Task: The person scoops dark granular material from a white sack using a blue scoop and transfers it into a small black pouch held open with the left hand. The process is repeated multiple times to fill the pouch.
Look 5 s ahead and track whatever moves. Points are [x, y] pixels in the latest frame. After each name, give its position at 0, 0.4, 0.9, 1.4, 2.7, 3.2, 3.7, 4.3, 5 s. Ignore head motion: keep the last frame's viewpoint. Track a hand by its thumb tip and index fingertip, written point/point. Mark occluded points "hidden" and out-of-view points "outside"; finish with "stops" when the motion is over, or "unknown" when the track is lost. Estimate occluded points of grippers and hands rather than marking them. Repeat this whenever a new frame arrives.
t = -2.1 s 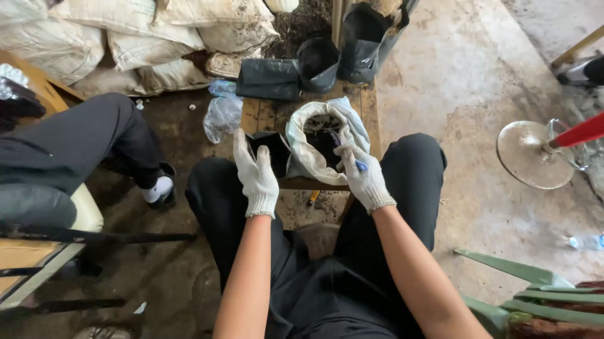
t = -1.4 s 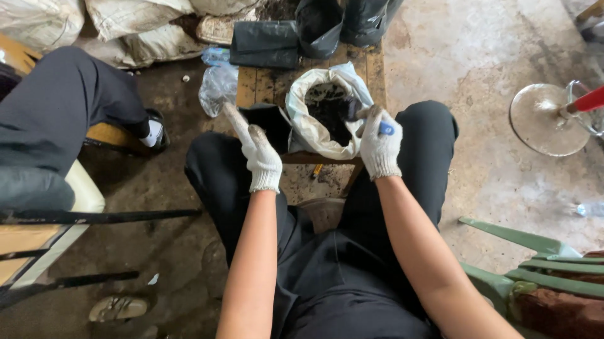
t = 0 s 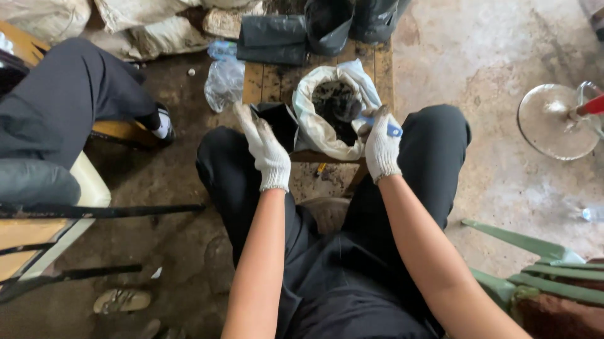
blue plastic scoop: [364, 117] [357, 123] [365, 113] [306, 133] [285, 122] [286, 125] [281, 127] [372, 111] [390, 107]
left hand: [262, 118]/[236, 106] [248, 128]/[225, 114] [207, 148]/[218, 145] [212, 139]/[234, 144] [237, 126]/[229, 123] [236, 138]/[231, 126] [236, 132]/[231, 121] [247, 119]/[233, 117] [251, 119]/[234, 115]
right hand: [387, 106]/[365, 114] [381, 111]/[358, 116] [407, 103]/[376, 110] [327, 133]/[306, 144] [282, 119]/[280, 116] [282, 118]/[279, 116] [281, 123]/[276, 118] [405, 88]/[380, 106] [398, 92]/[385, 109]

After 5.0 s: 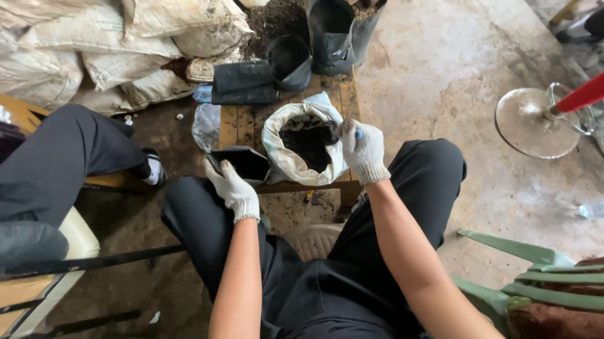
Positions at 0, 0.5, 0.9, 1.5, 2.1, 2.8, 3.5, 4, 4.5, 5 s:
blue plastic scoop: [343, 133] [336, 126] [339, 125] [338, 137] [312, 143] [305, 140] [295, 145] [306, 138] [295, 142] [318, 142]
right hand: [347, 118]/[341, 135] [337, 98]/[335, 124] [343, 106]/[337, 130] [357, 113]/[348, 131] [318, 137]/[311, 147] [312, 147]/[304, 150] [301, 148]/[296, 151] [307, 143]/[307, 150] [300, 146]/[302, 161] [316, 131]/[317, 151]

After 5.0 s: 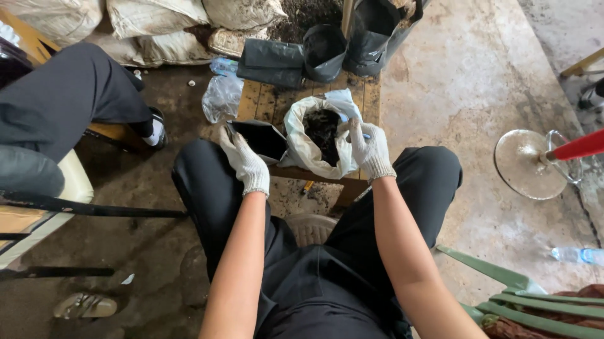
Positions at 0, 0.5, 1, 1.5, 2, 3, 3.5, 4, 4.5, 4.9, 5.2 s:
blue plastic scoop: [345, 127] [338, 130] [352, 139] [344, 133] [349, 135] [351, 140] [348, 131] [287, 141] [286, 139] [288, 156] [292, 148]
left hand: [233, 133]/[219, 126] [236, 125]/[214, 118] [236, 126]/[215, 120] [234, 126]/[212, 115] [234, 124]/[217, 118] [238, 126]/[221, 118] [223, 135]/[221, 128] [245, 137]/[227, 128] [239, 135]/[227, 127] [234, 131]/[222, 125] [230, 131]/[215, 122]
right hand: [348, 116]/[342, 137] [348, 132]/[343, 152] [368, 134]/[348, 150] [368, 114]/[345, 130] [361, 124]/[345, 140] [383, 125]/[359, 139] [392, 118]/[361, 132] [303, 142]/[289, 149] [293, 160]/[287, 149] [290, 157]/[286, 149] [302, 147]/[297, 144]

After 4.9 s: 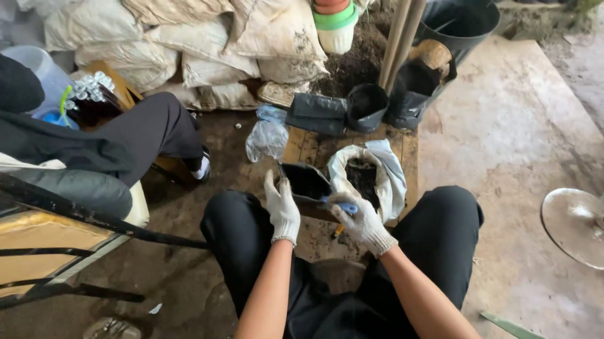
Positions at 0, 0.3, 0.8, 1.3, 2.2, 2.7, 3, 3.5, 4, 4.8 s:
blue plastic scoop: [330, 201] [334, 193] [386, 184] [388, 180] [395, 176] [332, 186] [330, 193] [347, 192] [405, 188] [394, 191]
left hand: [280, 173]/[268, 167] [276, 173]/[263, 164] [270, 171]/[261, 164] [271, 173]/[263, 165] [274, 172]/[259, 163] [264, 205]/[253, 185] [256, 212]/[253, 186] [278, 198]/[272, 191] [282, 194]/[269, 190] [290, 195]/[278, 192]
right hand: [332, 201]/[329, 194] [344, 193]/[339, 189] [413, 171]/[393, 182] [412, 175]/[392, 179] [434, 173]/[418, 178] [354, 189]/[335, 189] [339, 202]/[327, 197] [353, 182]/[341, 189] [427, 165]/[406, 185] [407, 183]/[393, 191]

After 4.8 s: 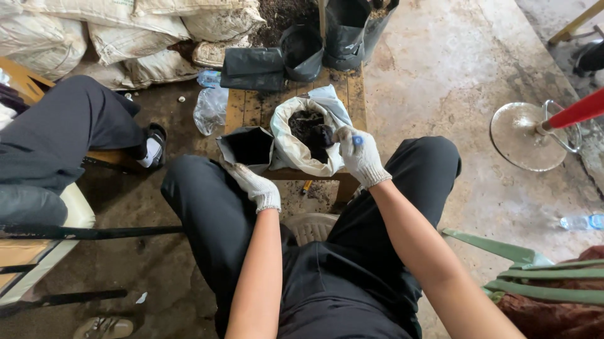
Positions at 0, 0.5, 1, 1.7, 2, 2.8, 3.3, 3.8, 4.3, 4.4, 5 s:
blue plastic scoop: [337, 137] [335, 130] [320, 140] [322, 137] [301, 119] [299, 130] [301, 132] [342, 128] [316, 124] [315, 132] [337, 143]
left hand: [241, 163]/[230, 162] [236, 160]/[227, 161] [232, 164]/[222, 164] [231, 165]/[222, 164] [233, 163]/[224, 164] [233, 164]/[224, 164] [230, 161]/[226, 164] [234, 166]/[225, 167] [233, 163]/[223, 164] [231, 163]/[222, 163] [231, 158]/[216, 157]
right hand: [347, 127]/[336, 138] [344, 114]/[333, 133] [329, 137]/[323, 145] [322, 135]/[316, 129] [302, 120]/[297, 123] [305, 122]/[299, 142] [307, 123]/[304, 140] [349, 116]/[330, 128] [331, 122]/[315, 136] [331, 125]/[314, 140] [359, 123]/[334, 140]

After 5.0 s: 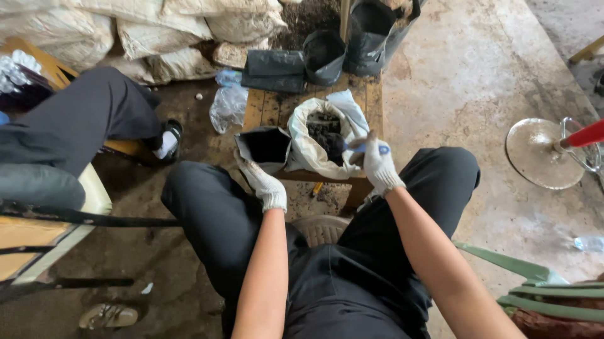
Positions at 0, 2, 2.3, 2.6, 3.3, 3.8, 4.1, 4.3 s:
blue plastic scoop: [355, 147] [292, 141] [290, 138] [298, 139] [289, 124] [333, 110] [354, 134] [358, 135]
small black plastic pouch: [262, 149] [268, 150] [263, 141] [260, 138] [257, 133] [262, 130] [269, 127] [273, 131]
left hand: [248, 155]/[233, 153] [247, 142]/[225, 140] [244, 147]/[224, 126] [244, 130]/[234, 117] [219, 114]/[241, 107] [253, 115]/[249, 103] [264, 108]/[255, 94] [270, 107]/[262, 94]
right hand: [378, 129]/[351, 144] [314, 126]/[298, 136] [289, 140]/[280, 140] [286, 134]/[281, 141] [280, 115]/[279, 132] [363, 84]/[347, 103] [372, 113]/[362, 131] [381, 110]/[365, 132]

